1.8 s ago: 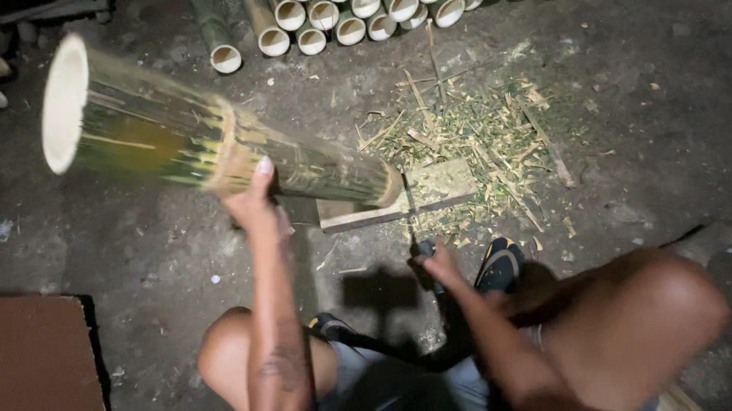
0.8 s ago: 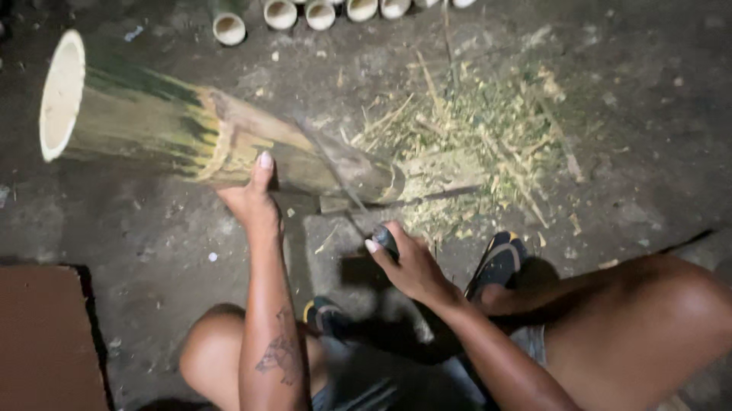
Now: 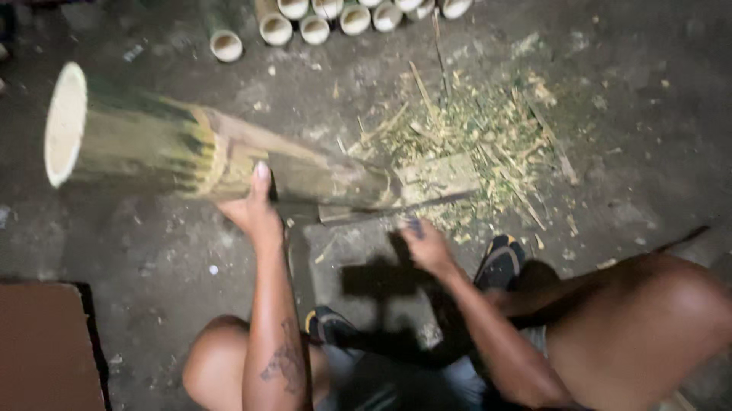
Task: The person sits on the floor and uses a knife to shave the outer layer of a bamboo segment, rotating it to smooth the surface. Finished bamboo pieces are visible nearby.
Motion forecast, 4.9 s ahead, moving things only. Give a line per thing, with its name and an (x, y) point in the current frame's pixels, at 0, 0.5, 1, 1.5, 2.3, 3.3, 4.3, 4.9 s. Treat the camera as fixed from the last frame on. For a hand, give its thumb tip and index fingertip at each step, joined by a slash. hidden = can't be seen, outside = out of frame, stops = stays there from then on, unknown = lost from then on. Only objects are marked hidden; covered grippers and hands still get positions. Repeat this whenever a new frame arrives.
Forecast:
shaved bamboo segment: (229, 156) (228, 163) (227, 163) (218, 169) (231, 184) (233, 173) stops
long knife with dark handle: (403, 205) (410, 223) (407, 213) (408, 224) (414, 217) (327, 195) (330, 198) (415, 220)
left hand: (266, 171)/(217, 164) (261, 168)/(207, 171) (263, 167)/(204, 181) (254, 163)/(202, 189) (257, 170)/(208, 217) (264, 185)/(212, 182) (265, 181)/(213, 181) (253, 179)/(207, 183)
right hand: (405, 228)/(409, 235) (405, 231)/(416, 228) (400, 231)/(410, 230) (400, 238)/(405, 237) (405, 250)/(417, 249) (380, 261)/(389, 241) (385, 269)/(392, 251) (411, 236)/(418, 237)

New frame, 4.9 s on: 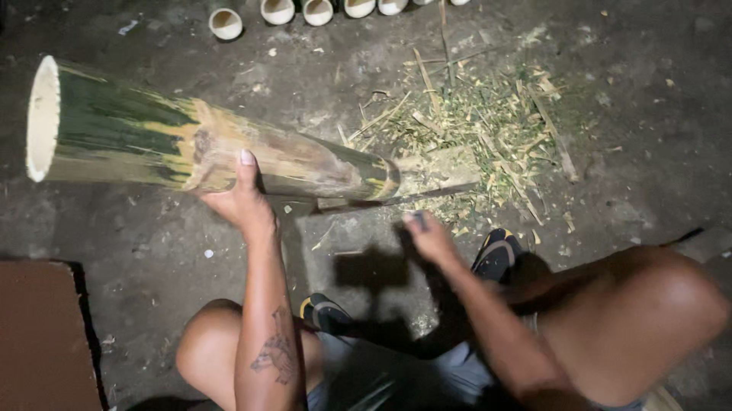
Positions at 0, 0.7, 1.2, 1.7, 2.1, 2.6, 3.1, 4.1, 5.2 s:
shaved bamboo segment: (220, 148) (212, 149) (202, 151) (208, 147) (228, 129) (232, 141) (228, 147) (213, 158) (216, 158)
long knife with dark handle: (409, 205) (383, 205) (355, 200) (361, 182) (412, 201) (331, 192) (357, 210) (350, 216) (394, 201)
left hand: (246, 158)/(196, 160) (246, 147)/(183, 169) (236, 147)/(176, 177) (233, 149)/(178, 180) (257, 149)/(210, 124) (267, 158)/(199, 153) (264, 162)/(199, 158) (254, 158)/(185, 177) (246, 147)/(186, 207)
right hand: (406, 222)/(412, 223) (394, 231)/(399, 225) (377, 244)/(384, 230) (389, 236)/(398, 226) (423, 229)/(425, 229) (371, 245)/(377, 227) (385, 239)/(387, 226) (376, 246)/(379, 234) (385, 225)/(390, 227)

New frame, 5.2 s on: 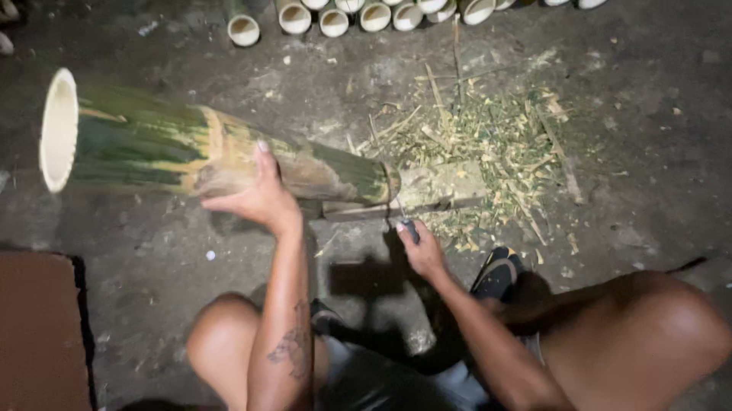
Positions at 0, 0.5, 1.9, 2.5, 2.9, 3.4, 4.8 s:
shaved bamboo segment: (226, 154) (223, 163) (233, 146) (239, 141) (240, 139) (231, 141) (246, 130)
long knife with dark handle: (399, 203) (415, 212) (373, 194) (342, 179) (370, 200) (341, 185) (411, 204)
left hand: (257, 144)/(195, 202) (253, 149)/(197, 204) (274, 157)/(212, 153) (278, 154)/(207, 157) (276, 154)/(207, 159) (269, 149)/(203, 160) (275, 161)/(229, 141)
right hand: (390, 227)/(395, 228) (409, 228)/(414, 227) (389, 238)/(393, 236) (384, 248)/(388, 235) (390, 250)/(393, 242) (385, 250)/(389, 241) (415, 237)/(414, 243)

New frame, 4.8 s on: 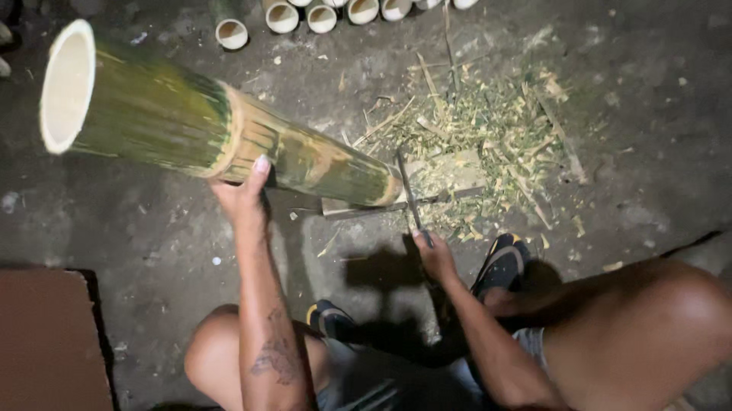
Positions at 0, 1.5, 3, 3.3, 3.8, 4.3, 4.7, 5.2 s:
shaved bamboo segment: (236, 135) (246, 147) (223, 146) (221, 139) (225, 145) (233, 148) (232, 152) (240, 103)
long knife with dark handle: (411, 200) (390, 179) (390, 207) (395, 211) (409, 208) (413, 201) (416, 169) (361, 149)
left hand: (266, 165)/(220, 147) (281, 169)/(251, 140) (267, 156)/(217, 147) (269, 158)/(222, 148) (271, 157)/(230, 145) (268, 161)/(216, 154) (279, 159)/(236, 166) (335, 157)/(279, 152)
right hand: (416, 234)/(415, 240) (403, 220)/(408, 226) (387, 226)/(395, 223) (392, 225)/(398, 224) (401, 229)/(410, 232) (422, 234)/(428, 231) (417, 215)/(431, 200) (384, 203)/(373, 162)

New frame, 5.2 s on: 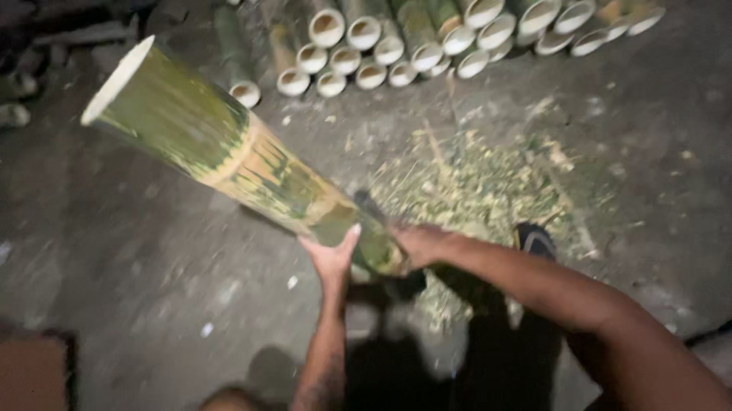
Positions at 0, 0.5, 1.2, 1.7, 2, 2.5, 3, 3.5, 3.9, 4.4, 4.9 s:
shaved bamboo segment: (257, 171) (326, 106) outside outside outside outside outside outside outside outside hidden
long knife with dark handle: (375, 212) (375, 216) (374, 222) (374, 222) (374, 222) (374, 222) (374, 222) (374, 222) (374, 222) (402, 250) (429, 280)
green bamboo segment: (415, 25) (415, 25) (415, 25) (415, 25) (395, 18) (419, 60) (444, 89) (416, 150) (347, 178) (385, 213) (360, 200)
left hand: (350, 227)/(293, 219) (367, 167)/(346, 160) (503, 49)/(480, 34) (418, 84)/(417, 87) (406, 119)/(410, 118) (390, 137)/(400, 143) (440, 134)/(450, 144) (429, 230)/(388, 187) (382, 197)/(307, 176) (402, 183)/(301, 166) (343, 168)/(276, 150)
right hand: (399, 273)/(388, 227) (394, 236)/(387, 197) (484, 15)/(503, 1) (481, 1)/outside (407, 67)/(402, 75) (442, 125)/(444, 129) (488, 164)/(480, 171) (409, 177)/(415, 130) (398, 221)/(427, 170) (399, 268)/(415, 245) (442, 315)/(443, 291)

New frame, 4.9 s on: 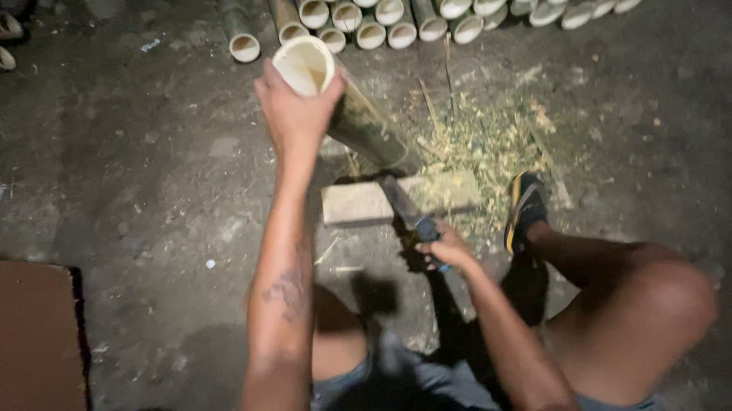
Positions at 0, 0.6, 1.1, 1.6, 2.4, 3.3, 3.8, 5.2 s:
long knife with dark handle: (409, 217) (434, 172) (408, 172) (410, 181) (384, 107) (385, 122) (386, 121) (392, 147)
green bamboo segment: (352, 114) (342, 122) (348, 146) (348, 144) (336, 126) (337, 116) (337, 118) (314, 127)
left hand: (338, 80)/(274, 62) (324, 97)/(257, 58) (323, 146)/(297, 97) (327, 152)/(282, 92) (322, 114)/(287, 69) (326, 104)/(289, 62) (323, 107)/(285, 64) (278, 112)/(243, 84)
right hand: (420, 247)/(423, 227) (439, 234)/(454, 217) (423, 235)/(431, 214) (424, 234)/(430, 221) (403, 169)/(407, 162) (399, 173)/(402, 166) (403, 174)/(405, 168) (406, 184)/(411, 171)

